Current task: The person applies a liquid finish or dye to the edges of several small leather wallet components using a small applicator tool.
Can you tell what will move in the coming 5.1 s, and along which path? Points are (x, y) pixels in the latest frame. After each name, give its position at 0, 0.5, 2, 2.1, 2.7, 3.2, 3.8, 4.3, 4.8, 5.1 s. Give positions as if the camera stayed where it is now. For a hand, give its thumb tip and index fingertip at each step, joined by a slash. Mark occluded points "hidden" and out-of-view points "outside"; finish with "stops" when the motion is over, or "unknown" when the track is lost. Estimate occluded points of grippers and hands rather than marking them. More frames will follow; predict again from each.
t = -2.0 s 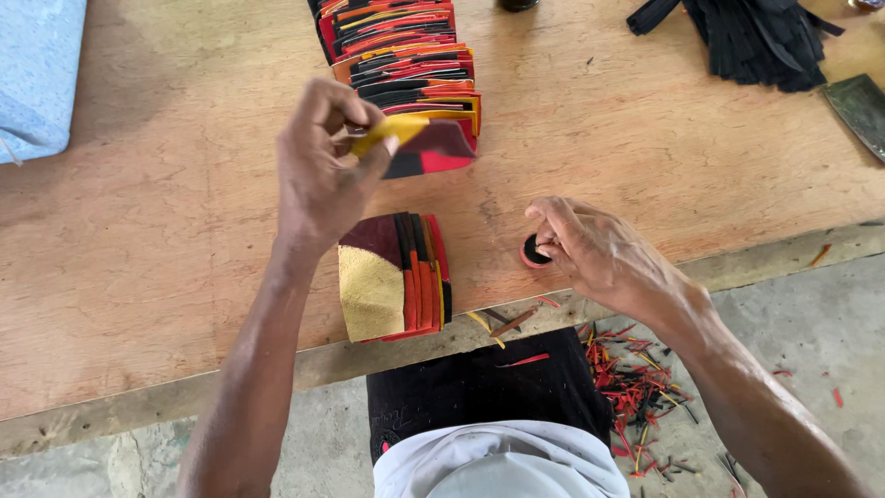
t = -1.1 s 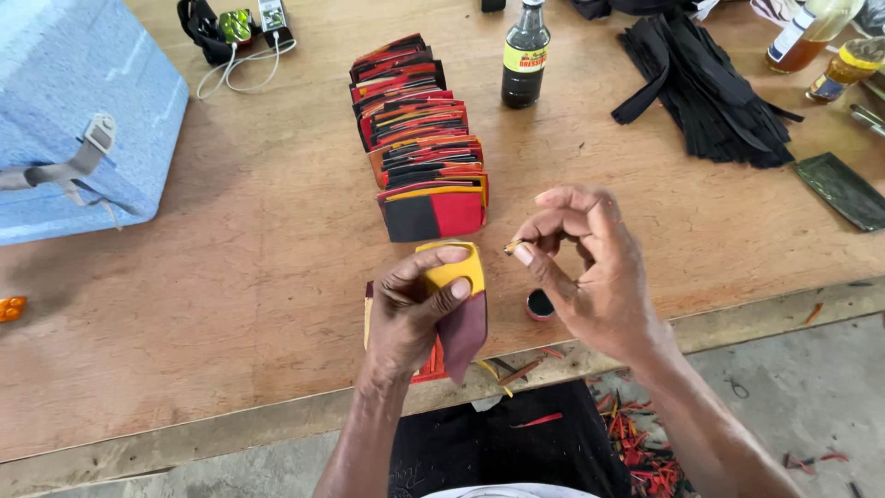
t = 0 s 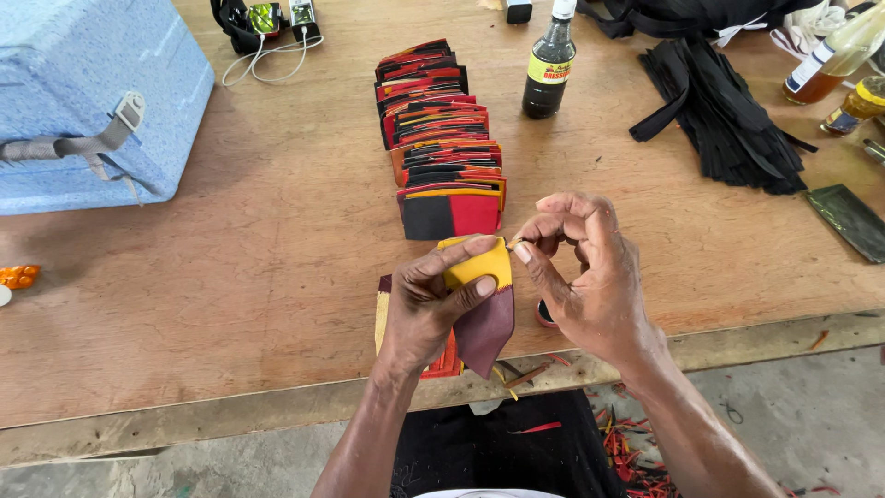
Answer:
small dye applicator stick: (513, 243) (511, 259) (505, 287) (502, 294) (488, 337) (513, 257) (502, 256) (505, 291) (580, 292) (579, 287)
yellow and maroon leather piece: (481, 296) (477, 283) (456, 242) (454, 239) (428, 257) (461, 293) (465, 290) (454, 269) (307, 269) (358, 305)
left hand: (493, 286)/(490, 243) (492, 284)/(483, 228) (493, 278)/(446, 175) (491, 275)/(443, 171) (436, 288)/(429, 192) (464, 331)/(471, 244) (475, 327)/(476, 234) (470, 296)/(461, 214) (320, 270)/(312, 260) (374, 324)/(358, 316)
right hand: (520, 247)/(548, 205) (517, 258)/(543, 214) (512, 288)/(531, 247) (509, 293)/(527, 253) (498, 341)/(511, 294) (524, 260)/(558, 222) (510, 260)/(541, 222) (516, 288)/(543, 256) (587, 295)/(620, 266) (588, 291)/(620, 259)

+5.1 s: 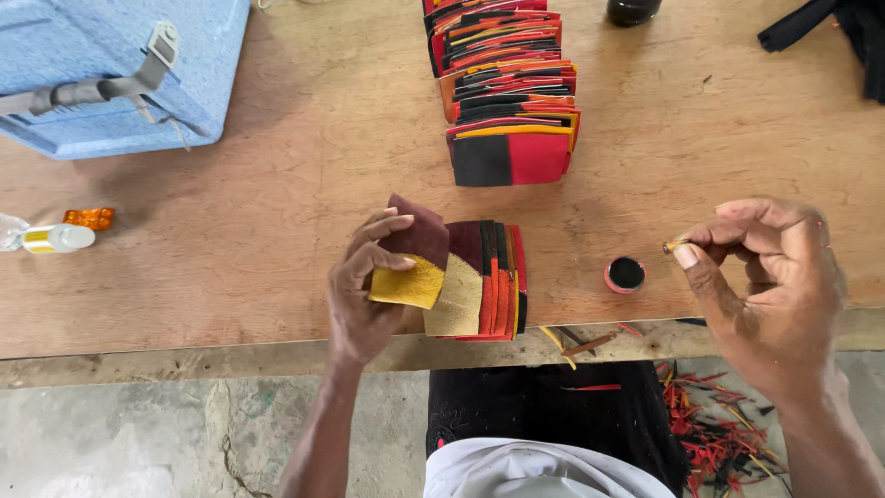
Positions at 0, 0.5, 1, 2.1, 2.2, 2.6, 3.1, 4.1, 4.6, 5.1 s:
small dye applicator stick: (673, 245) (667, 240) (669, 236) (662, 258) (654, 260) (635, 258) (628, 266) (657, 214) (653, 192) (650, 188)
yellow and maroon leather piece: (412, 255) (435, 273) (433, 278) (492, 252) (482, 257) stops
half black, half red leather piece: (510, 159) (510, 159) (510, 159) (510, 159) (510, 159) (510, 159) (519, 156) (579, 275) (600, 277) (599, 276)
left hand: (428, 274)/(411, 266) (455, 316)/(438, 299) (430, 345)/(447, 299) (502, 340)/(477, 275) (492, 309)/(470, 257) (473, 176)/(475, 131) (474, 157)/(475, 141) (553, 217)/(550, 183) (589, 262)/(591, 204) (594, 260)/(598, 202)
right hand: (685, 251)/(737, 213) (677, 243)/(728, 212) (681, 238)/(731, 208) (668, 261)/(691, 221) (657, 264)/(677, 221) (640, 260)/(641, 228) (634, 267)/(627, 231) (664, 216)/(706, 165) (663, 195)/(713, 143) (660, 192)/(712, 138)

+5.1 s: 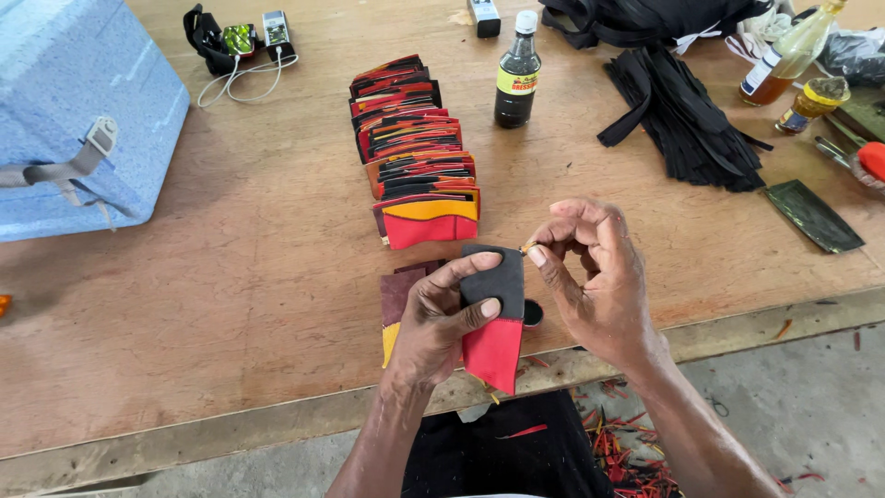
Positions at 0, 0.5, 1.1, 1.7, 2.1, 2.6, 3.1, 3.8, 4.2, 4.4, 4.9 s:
small dye applicator stick: (527, 248) (523, 247) (518, 263) (506, 283) (498, 299) (566, 298) (572, 297) (545, 305) (540, 310) stops
half black, half red leather piece: (492, 317) (487, 308) (479, 281) (460, 257) (445, 252) (326, 312) (384, 310) stops
left hand: (496, 307)/(495, 261) (493, 298)/(490, 249) (495, 289)/(479, 221) (485, 276)/(454, 197) (472, 265)/(436, 188) (319, 324)/(321, 314) (396, 348)/(380, 326) (358, 302)/(379, 283) (401, 238)/(386, 231) stops
right hand: (535, 250)/(561, 210) (530, 252)/(556, 210) (525, 267)/(547, 227) (515, 286)/(531, 246) (506, 302)/(521, 263) (574, 304)/(594, 264) (581, 301)/(603, 264) (551, 305)/(553, 273) (546, 311)/(538, 286) (542, 314)/(535, 289) (537, 310)/(533, 285)

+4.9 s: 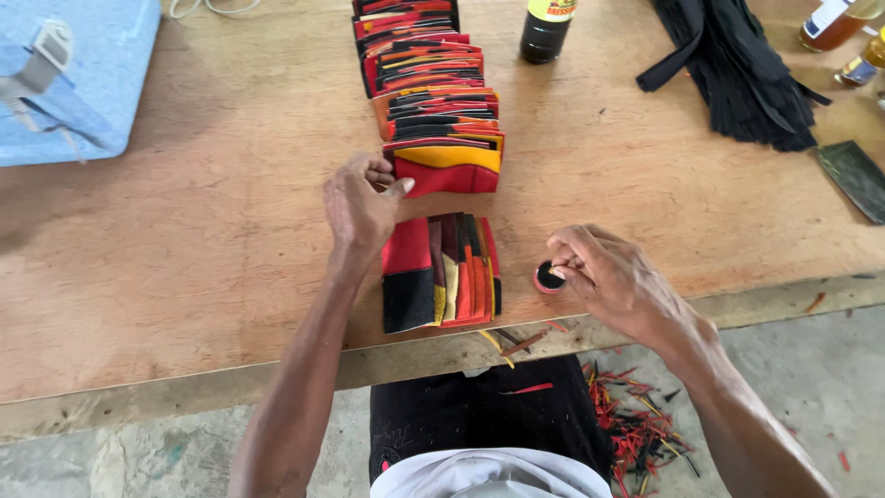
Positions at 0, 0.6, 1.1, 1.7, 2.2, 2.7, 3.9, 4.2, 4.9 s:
small dye applicator stick: (555, 270) (557, 268) (581, 245) (589, 198) (563, 193) (556, 193) (531, 234) (524, 248) (580, 264)
red and yellow leather piece: (445, 170) (455, 173) (454, 131) (516, 265) (517, 270) (511, 264) (481, 200) (473, 191) (333, 233)
left hand: (410, 184)/(388, 175) (424, 185)/(403, 175) (415, 100)/(395, 94) (510, 253)/(504, 201) (513, 261)/(508, 205) (514, 254)/(507, 197) (485, 184)/(461, 131) (471, 173)/(449, 125) (350, 248)/(330, 240)
right hand: (557, 272)/(555, 245) (567, 272)/(564, 243) (584, 246)/(593, 212) (602, 205)/(628, 151) (570, 198)/(603, 142) (565, 197)/(597, 144) (540, 237)/(561, 186) (531, 251)/(554, 199) (587, 269)/(612, 226)

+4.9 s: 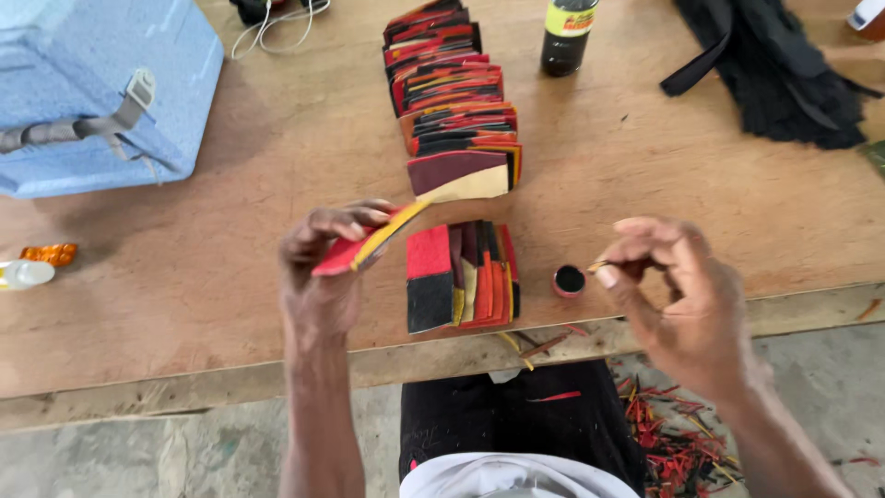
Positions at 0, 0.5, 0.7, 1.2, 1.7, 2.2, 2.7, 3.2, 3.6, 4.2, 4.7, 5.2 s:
small dye applicator stick: (597, 266) (614, 261) (615, 260) (615, 254) (588, 259) (597, 258) (588, 271) (578, 280) (584, 271) (599, 202) (549, 190) (547, 186)
red and yellow leather piece: (368, 238) (400, 276) (401, 276) (412, 283) (416, 275) stops
maroon and cream leather piece: (459, 177) (459, 177) (459, 177) (459, 177) (459, 177) (459, 177) (468, 175) (474, 181) (468, 176) (480, 190) (497, 262) (510, 269)
left hand: (383, 252)/(365, 244) (401, 312)/(406, 291) (407, 313)/(412, 292) (407, 317)/(428, 300) (407, 197)/(398, 182) (429, 187)/(418, 182) (430, 187)/(420, 181) (436, 191)/(426, 181) (430, 167)/(415, 158) (451, 171)/(438, 152) (508, 248)/(503, 195) (523, 257)/(521, 199)
right hand: (605, 271)/(628, 229) (621, 268)/(646, 225) (622, 266)/(646, 225) (620, 260)/(643, 220) (593, 265)/(597, 236) (602, 263)/(595, 252) (596, 270)/(583, 246) (585, 281)/(573, 252) (592, 270)/(583, 245) (609, 206)/(624, 173) (559, 192)/(575, 148) (553, 188)/(571, 144)

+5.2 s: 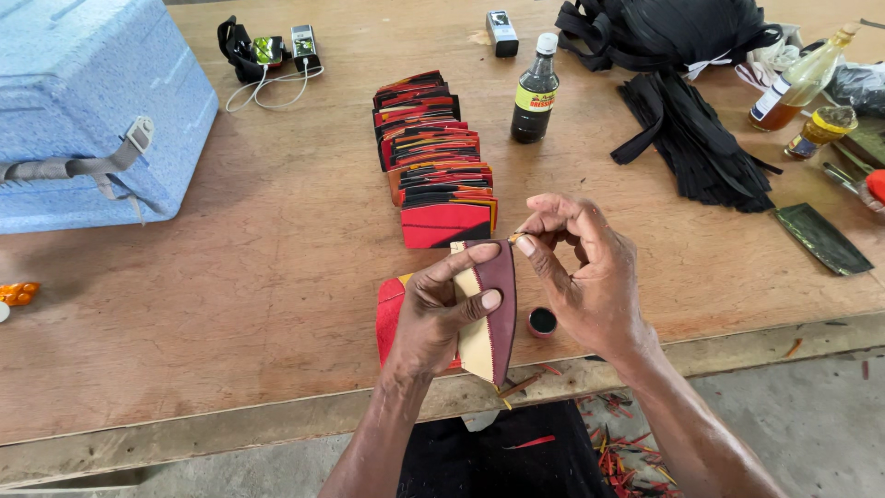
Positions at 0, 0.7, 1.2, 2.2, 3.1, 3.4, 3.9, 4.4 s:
small dye applicator stick: (516, 238) (513, 249) (507, 265) (568, 298) (582, 296) (582, 292) (553, 310) (546, 319)
maroon and cream leather piece: (485, 311) (483, 292) (469, 261) (324, 290) (390, 328) (395, 334) (394, 326) (394, 326)
left hand: (497, 300)/(494, 250) (497, 293)/(487, 233) (494, 275)/(465, 199) (338, 294)/(333, 283) (383, 365)/(384, 342) (362, 362)/(404, 328) (392, 243)/(382, 229) (415, 242)/(405, 247)
right hand: (521, 240)/(535, 204) (520, 251)/(533, 216) (513, 268)/(524, 233) (577, 302)/(587, 269) (591, 298)/(604, 267) (590, 296)/(602, 263) (558, 311)/(553, 281) (552, 319)/(543, 288)

